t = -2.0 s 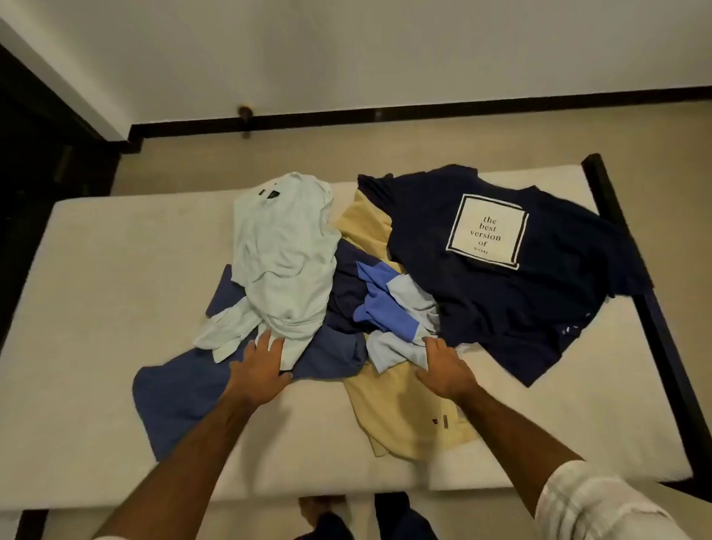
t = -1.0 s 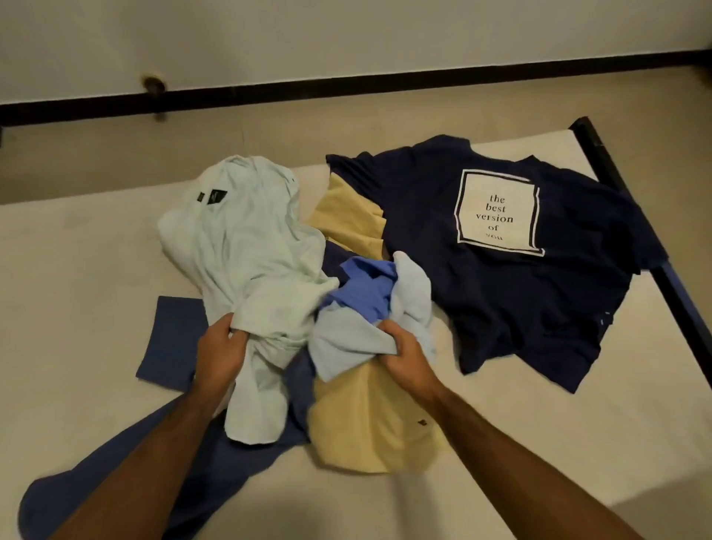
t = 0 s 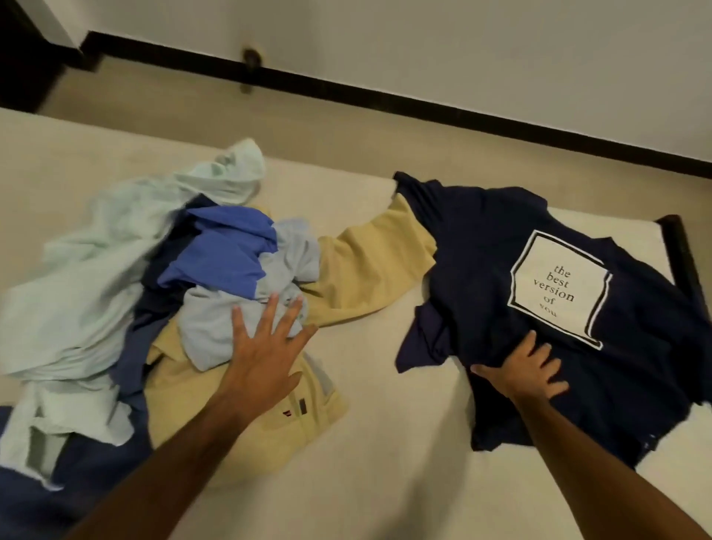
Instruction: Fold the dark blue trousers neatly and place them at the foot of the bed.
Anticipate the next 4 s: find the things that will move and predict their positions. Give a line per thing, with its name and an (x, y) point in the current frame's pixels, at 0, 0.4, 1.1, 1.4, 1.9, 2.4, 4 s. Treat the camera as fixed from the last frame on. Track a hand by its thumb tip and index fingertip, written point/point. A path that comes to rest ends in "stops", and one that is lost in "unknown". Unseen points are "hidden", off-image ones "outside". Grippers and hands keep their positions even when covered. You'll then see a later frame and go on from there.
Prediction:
dark blue trousers: (424, 340) (424, 340) (424, 340) (424, 340) (577, 340) (399, 314) (323, 220)
navy printed T-shirt: (562, 312) (554, 317) (144, 231) (232, 255) (232, 255) (232, 255) hidden
khaki trousers: (250, 412) (250, 412) (250, 412) (250, 412) (250, 412) (250, 412) (313, 368)
slate blue trousers: (67, 484) (67, 484) (67, 484) (67, 484) (67, 484) (67, 484) (240, 383)
left hand: (294, 382)/(302, 329) (289, 330)/(313, 290) (50, 316)/(52, 296) (168, 339)/(170, 318) (219, 345)/(206, 327) (104, 311)/(70, 262) (257, 246)/(274, 250)
right hand: (471, 367)/(530, 338) (506, 366)/(488, 349) (166, 226)/(155, 211) (438, 345)/(447, 326) (523, 368)/(531, 350) (322, 261)/(309, 248) (348, 266)/(373, 227)

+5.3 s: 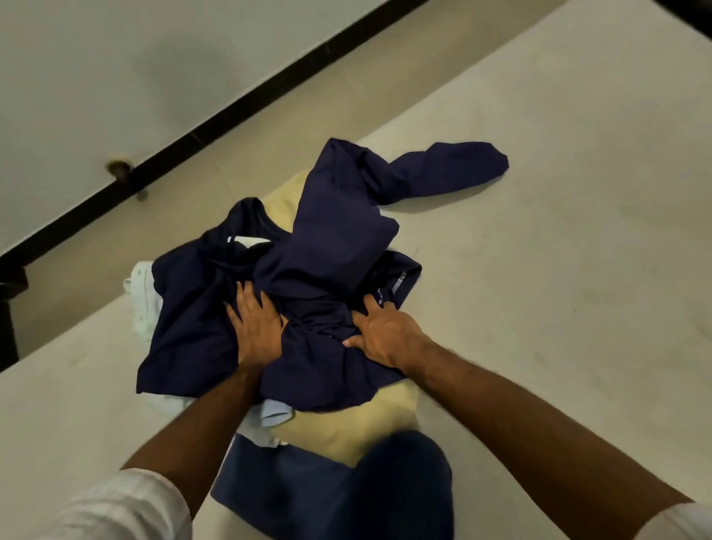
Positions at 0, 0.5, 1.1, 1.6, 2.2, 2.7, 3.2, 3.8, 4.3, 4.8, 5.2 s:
dark blue trousers: (306, 301) (268, 331) (411, 521) (686, 355) (604, 534) outside hidden hidden outside outside (683, 528)
khaki trousers: (350, 423) (335, 422) hidden hidden hidden hidden hidden hidden hidden hidden hidden
pale mint shirt: (142, 301) (131, 334) hidden hidden hidden hidden hidden hidden hidden hidden hidden
blue color-block polo shirt: (275, 414) (277, 387) hidden hidden hidden hidden hidden hidden hidden hidden hidden
left hand: (286, 314)/(259, 284) (276, 302)/(267, 291) unknown
right hand: (346, 338)/(353, 310) (358, 313)/(368, 303) unknown

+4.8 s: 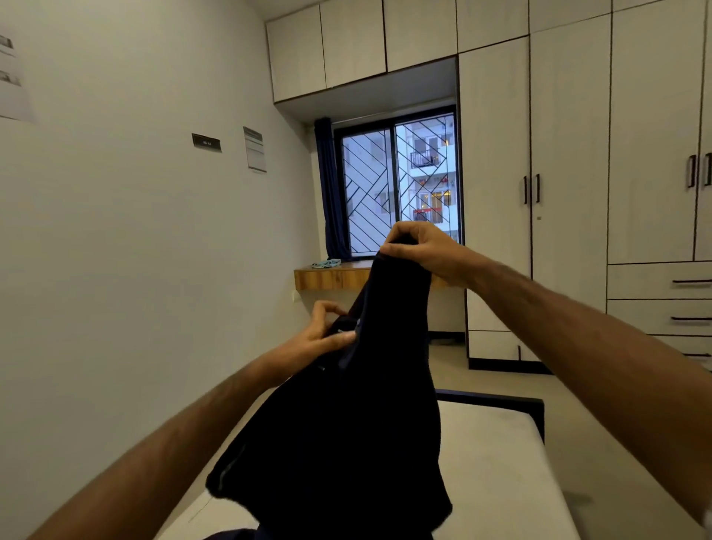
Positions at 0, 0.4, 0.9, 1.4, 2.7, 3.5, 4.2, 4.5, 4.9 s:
dark blue trousers: (350, 429) (365, 435) (339, 382) (358, 328) (377, 382) (404, 374) (402, 285) (417, 215) (408, 262)
left hand: (354, 342)/(351, 323) (302, 373)/(306, 368) (249, 286)/(264, 272) (307, 214)/(299, 188) (349, 232)/(353, 244) (358, 266)/(357, 273) (361, 84)/(335, 49) outside outside
right hand: (384, 250)/(387, 252) (421, 273)/(422, 268) (439, 255)/(440, 247) (459, 171)/(468, 167) (383, 232)/(387, 250) (421, 244)/(404, 228) (487, 72)/(487, 85) outside outside

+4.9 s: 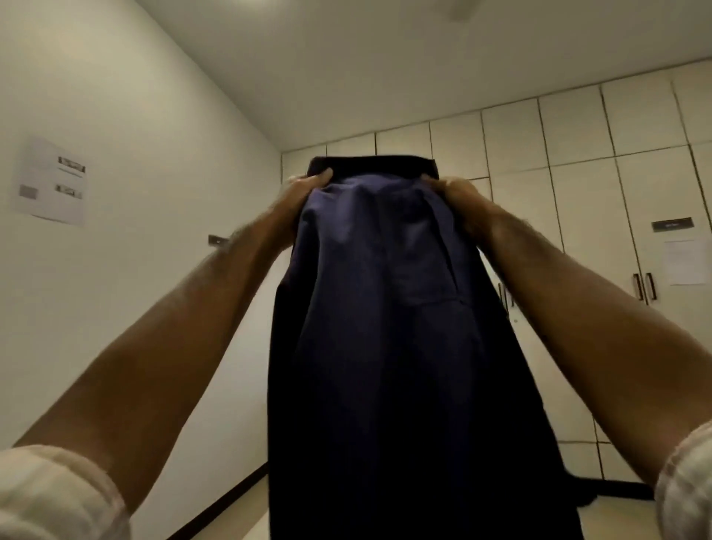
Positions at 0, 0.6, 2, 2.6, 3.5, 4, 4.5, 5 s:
dark blue trousers: (395, 367) outside outside outside outside outside outside outside
left hand: (333, 174)/(337, 189) (326, 499)/(325, 495) outside outside outside outside outside outside
right hand: (419, 181)/(413, 193) (383, 482)/(378, 480) outside outside outside outside outside outside

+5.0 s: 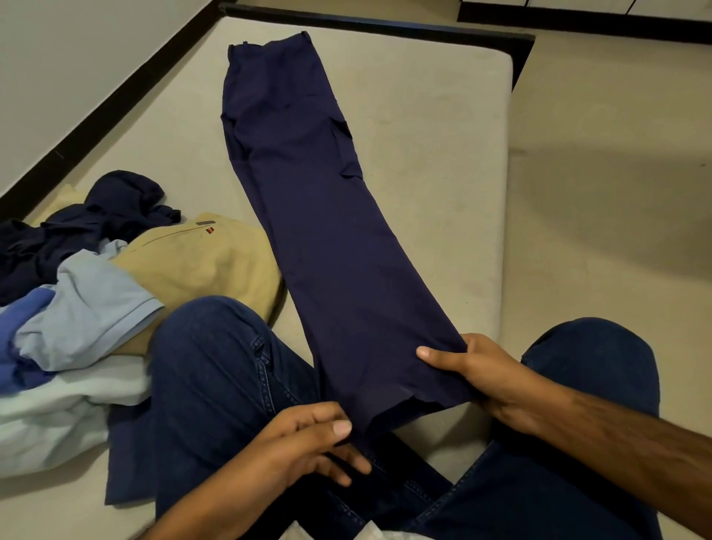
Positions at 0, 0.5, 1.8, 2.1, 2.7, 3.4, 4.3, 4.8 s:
dark blue trousers: (320, 232) (320, 228) (305, 166) (305, 172) (302, 178) (296, 167) (306, 178) (307, 171)
left hand: (353, 420)/(361, 435) (410, 441)/(418, 355) (297, 189)/(294, 164) (289, 175)/(282, 158) (266, 238)/(250, 226) (324, 287)/(318, 226) (312, 230)/(296, 229) (269, 144)/(258, 130)
right hand: (415, 351)/(410, 350) (422, 337)/(416, 342) (339, 162)/(336, 173) (333, 168)/(344, 175) (358, 225)/(370, 205) (354, 261)/(328, 235) (377, 194)/(354, 205) (328, 110)/(313, 111)

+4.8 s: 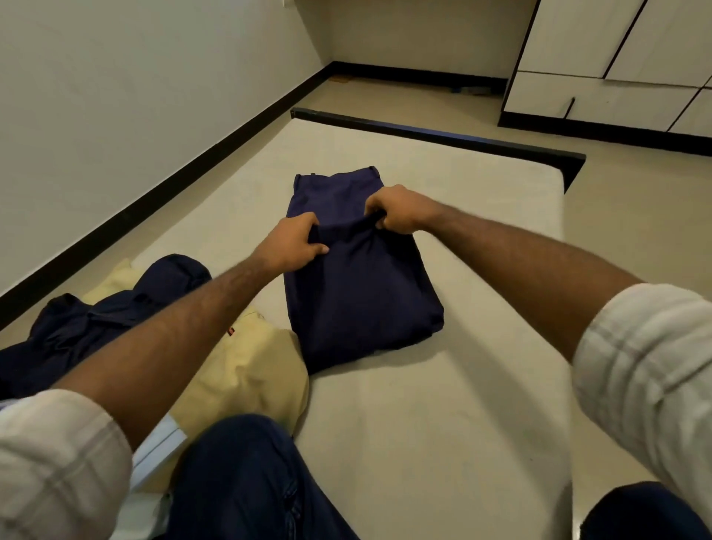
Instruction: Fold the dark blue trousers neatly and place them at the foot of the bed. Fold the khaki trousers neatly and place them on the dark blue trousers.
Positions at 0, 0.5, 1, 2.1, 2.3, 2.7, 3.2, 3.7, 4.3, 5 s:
dark blue trousers: (356, 273) (352, 261) (352, 261) (376, 270) (367, 281) (367, 275) (370, 215) (377, 286) (485, 150) (493, 170)
left hand: (324, 250)/(316, 235) (346, 356)/(352, 295) (348, 355)/(362, 309) (342, 223)/(320, 197) (341, 259)/(308, 250) (349, 263)/(340, 261) (401, 158)/(423, 174) (343, 271)/(325, 283) (459, 141)/(435, 126) (447, 222)/(430, 205)
right hand: (387, 222)/(371, 220) (389, 350)/(370, 299) (402, 340)/(377, 308) (396, 209)/(389, 192) (360, 264)/(370, 237) (359, 272)/(374, 240) (403, 202)/(392, 211) (406, 267)/(411, 269) (509, 158)/(523, 156) (508, 202)/(539, 190)

